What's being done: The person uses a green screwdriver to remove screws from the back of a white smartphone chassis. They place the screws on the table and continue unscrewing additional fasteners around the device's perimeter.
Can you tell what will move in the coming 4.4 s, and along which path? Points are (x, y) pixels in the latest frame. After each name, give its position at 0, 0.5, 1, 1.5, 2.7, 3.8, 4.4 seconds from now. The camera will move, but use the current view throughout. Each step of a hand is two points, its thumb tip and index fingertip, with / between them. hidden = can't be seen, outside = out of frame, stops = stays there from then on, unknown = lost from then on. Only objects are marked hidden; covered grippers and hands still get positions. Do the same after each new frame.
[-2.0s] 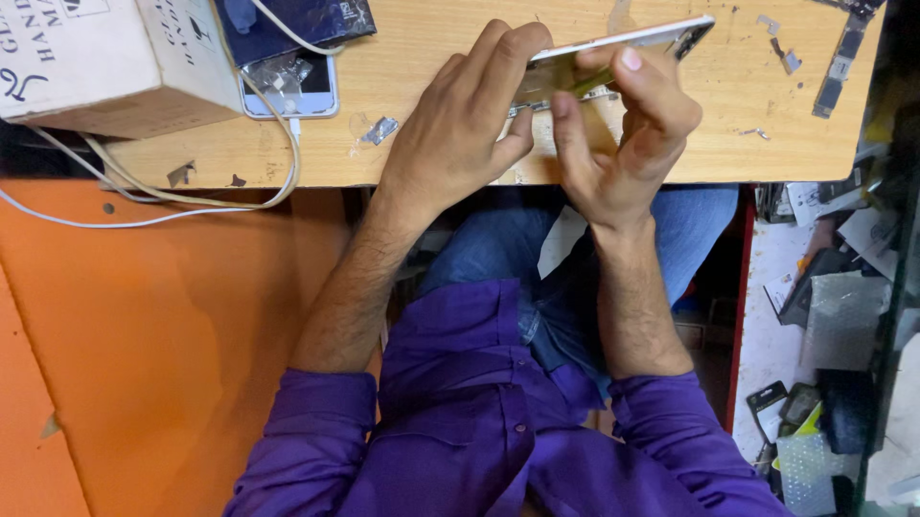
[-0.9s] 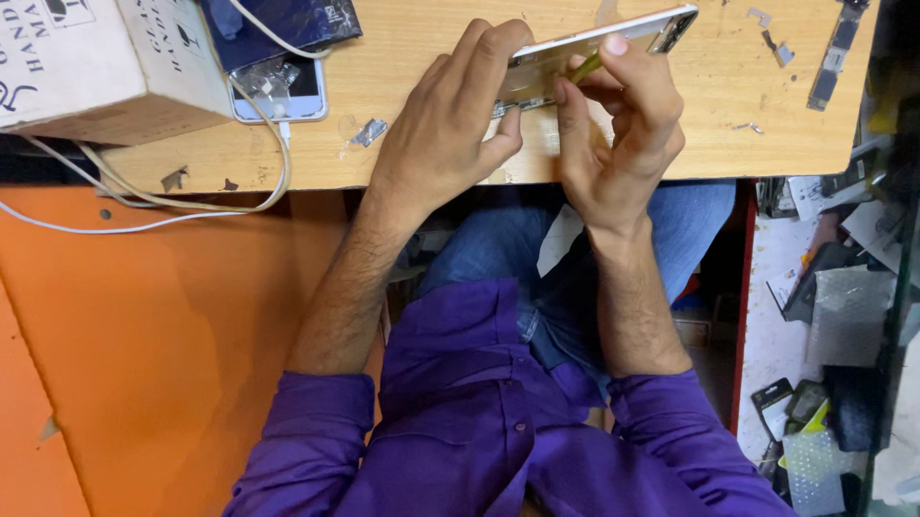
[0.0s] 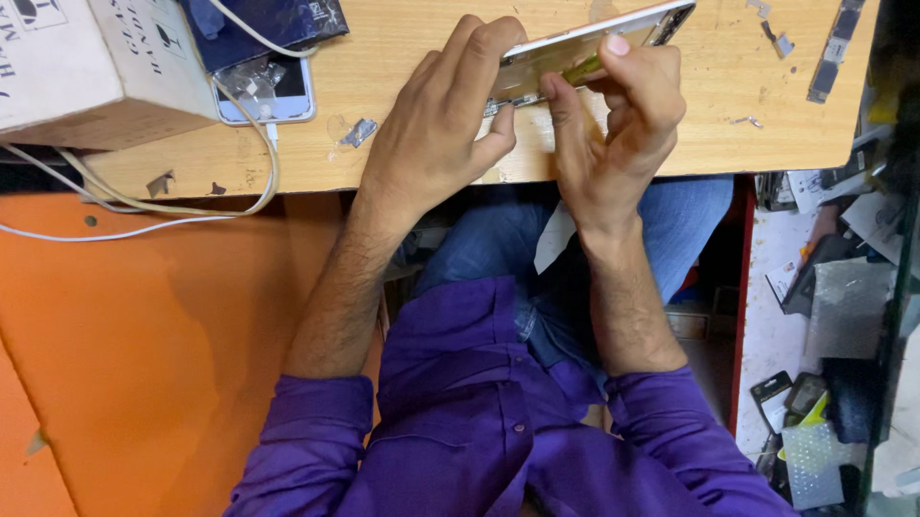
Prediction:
white smartphone chassis: (589, 55) (590, 49) (579, 55) (569, 58) (541, 34) (524, 66) (530, 48)
green screwdriver: (584, 68) (587, 68) (675, 61) (750, 65) (784, 88) outside (598, 28)
left hand: (511, 109)/(511, 37) (515, 114)/(511, 36) (510, 110)/(506, 40) (508, 112)/(500, 43) (506, 101)/(456, 16) (475, 99)/(466, 0) (477, 100)/(457, 28)
right hand: (550, 81)/(616, 48) (555, 82)/(627, 49) (620, 69)/(741, 36) (750, 62)/(781, 34) (778, 75)/(819, 32) (530, 44)/(550, 23) (559, 55)/outside

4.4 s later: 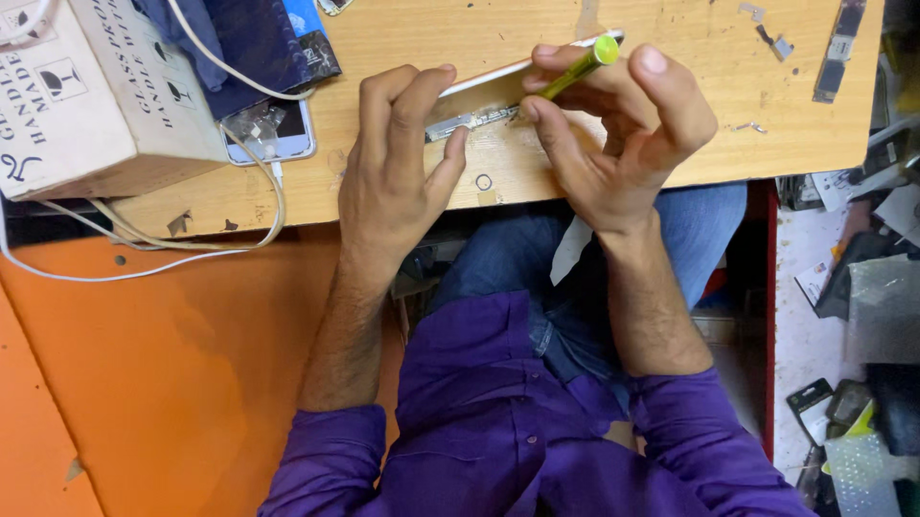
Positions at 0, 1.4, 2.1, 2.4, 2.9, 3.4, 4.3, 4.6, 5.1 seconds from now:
green screwdriver: (566, 78) (512, 96) (501, 107) (498, 107) (507, 101) (533, 79) (638, 68) (650, 66) (696, 48)
left hand: (465, 137)/(438, 78) (462, 139)/(428, 79) (456, 144)/(430, 78) (445, 148)/(429, 73) (444, 146)/(424, 74) (444, 149)/(411, 66) (445, 144)/(413, 70) (447, 144)/(392, 67) (447, 144)/(418, 74)
right hand: (535, 98)/(631, 47) (497, 91)/(519, 68) (501, 106)/(509, 83) (501, 108)/(511, 85) (514, 97)/(528, 70) (509, 94)/(565, 51) (619, 112)/(648, 32) (636, 123)/(673, 32) (695, 71)/(770, 12)

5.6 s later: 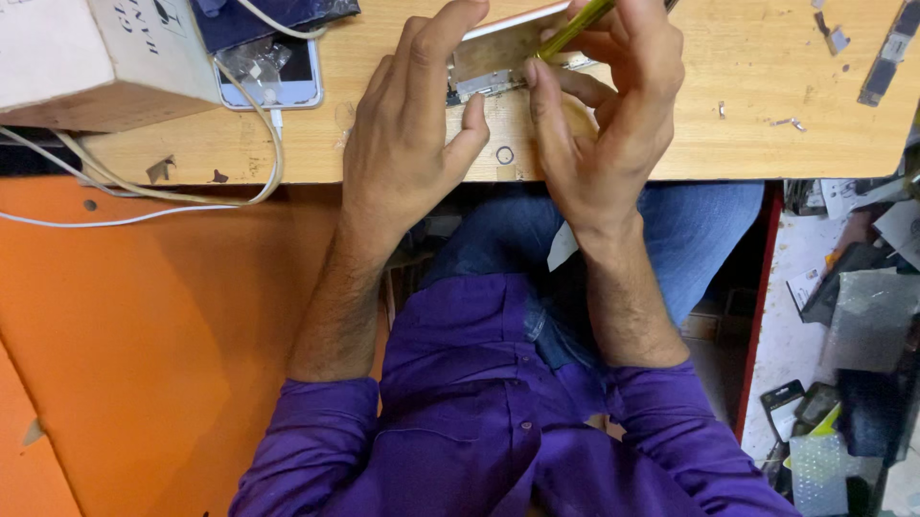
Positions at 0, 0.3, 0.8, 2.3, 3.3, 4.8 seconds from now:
green screwdriver: (572, 29) (549, 45) (549, 47) (572, 42) hidden hidden
left hand: (472, 106)/(465, 13) (473, 110)/(469, 26) (462, 111)/(466, 23) (465, 110)/(470, 19) (486, 105)/(476, 22) (492, 109)/(481, 26)
right hand: (533, 62)/outside (512, 73)/(596, 1) (516, 74)/(597, 12) (541, 67)/(617, 6) (536, 59)/(588, 22) (546, 65)/(605, 29)

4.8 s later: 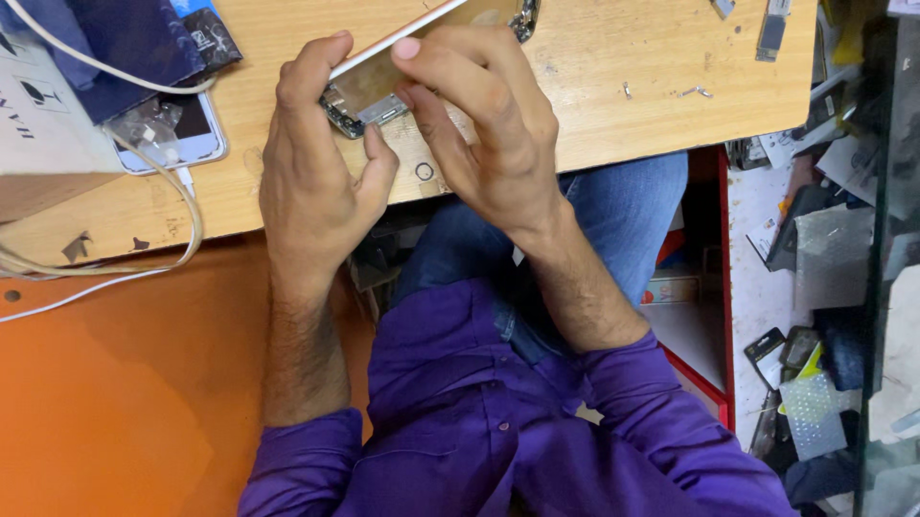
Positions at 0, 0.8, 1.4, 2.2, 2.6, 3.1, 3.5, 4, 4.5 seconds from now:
white smartphone chassis: (425, 60) (417, 65) (422, 63) (428, 65) (420, 64) (411, 61) (405, 58) (422, 44) (427, 39)
green screwdriver: hidden (505, 42) (607, 16) (614, 23) (614, 20) (443, 44) (416, 52) (414, 49) (406, 50)
left hand: (378, 129)/(327, 52) (362, 131)/(311, 56) (366, 130)/(317, 55) (370, 131)/(327, 51) (364, 132)/(316, 54) (351, 142)/(314, 48) (343, 140)/(304, 47) (346, 138)/(306, 36) (353, 134)/(306, 33)
right hand: (402, 81)/(422, 45) (546, 25)/outside (600, 46)/outside (576, 66)/outside (641, 24)/outside (426, 96)/(514, 20) (398, 89)/(452, 26) (389, 88)/(442, 8) (392, 85)/outside

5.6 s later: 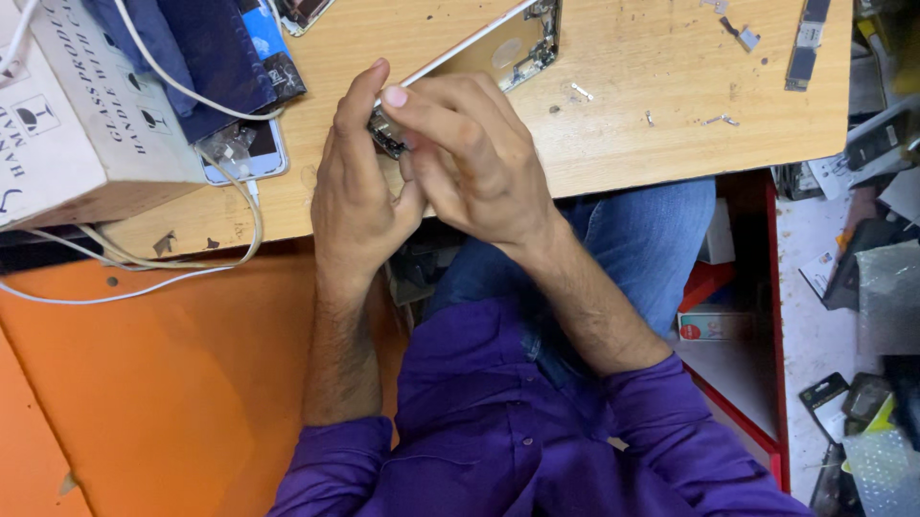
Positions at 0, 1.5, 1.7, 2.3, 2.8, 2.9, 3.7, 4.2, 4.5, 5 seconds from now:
white smartphone chassis: (471, 72) (460, 71) (457, 75) (447, 80) (469, 69) (468, 69) (457, 73) (451, 67) (451, 67) (459, 63)
green screwdriver: hidden hidden hidden (435, 105) (443, 110) (444, 107) outside (626, 14) (429, 89) (408, 103)
left hand: (419, 157)/(372, 79) (400, 159)/(361, 85) (400, 158)/(357, 69) (398, 165)/(352, 77) (404, 160)/(372, 59) (405, 160)/(369, 60) (402, 159)/(357, 63) (392, 157)/(348, 59) (391, 156)/(346, 59) (393, 154)/(354, 64)
right hand: (399, 134)/(408, 98) (394, 120)/(394, 76) (405, 119)/(400, 77) (430, 114)/(447, 67) (435, 138)/(450, 83) (439, 131)/(463, 72) (582, 66)/outside (585, 46)/outside (416, 116)/(448, 40) (402, 128)/(407, 61)

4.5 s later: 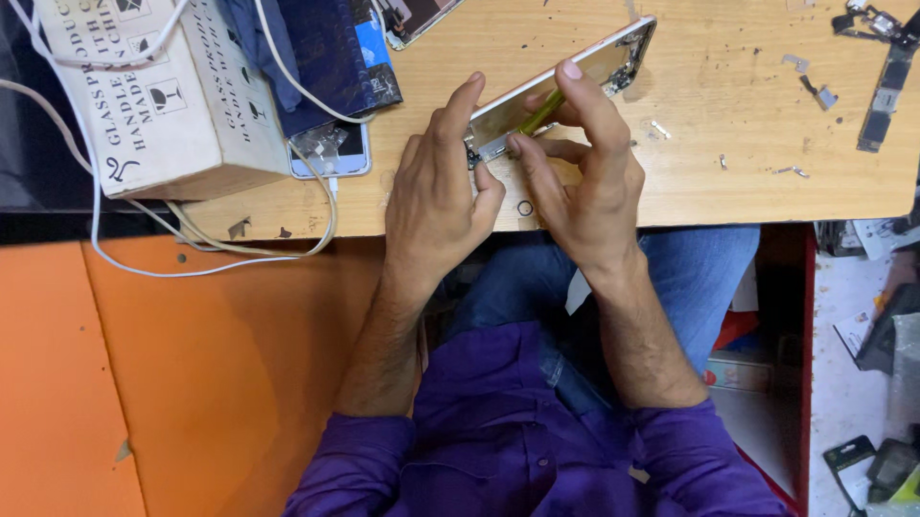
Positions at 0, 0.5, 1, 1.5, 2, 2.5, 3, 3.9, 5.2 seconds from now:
white smartphone chassis: (558, 95) (564, 91) (566, 91) (566, 91) (566, 86) (564, 78) (549, 86) (542, 92) (457, 49)
green screwdriver: (540, 113) (518, 125) hidden hidden hidden (511, 130) (546, 101) (740, 63) (740, 63)
left hand: (479, 170)/(467, 79) (480, 169)/(471, 84) (484, 167)/(462, 80) (491, 170)/(470, 77) (498, 169)/(469, 74) (489, 165)/(460, 68) (474, 161)/(449, 71) (480, 162)/(450, 81) (420, 120)/(369, 72)
right hand: (516, 137)/(579, 73) (500, 146)/(535, 88) (494, 154)/(501, 120) (499, 162)/(496, 127) (492, 156)/(506, 118) (495, 133)/(521, 93) (512, 118)/(577, 72) (688, 85)/(778, 18) (671, 90)/(674, 69)

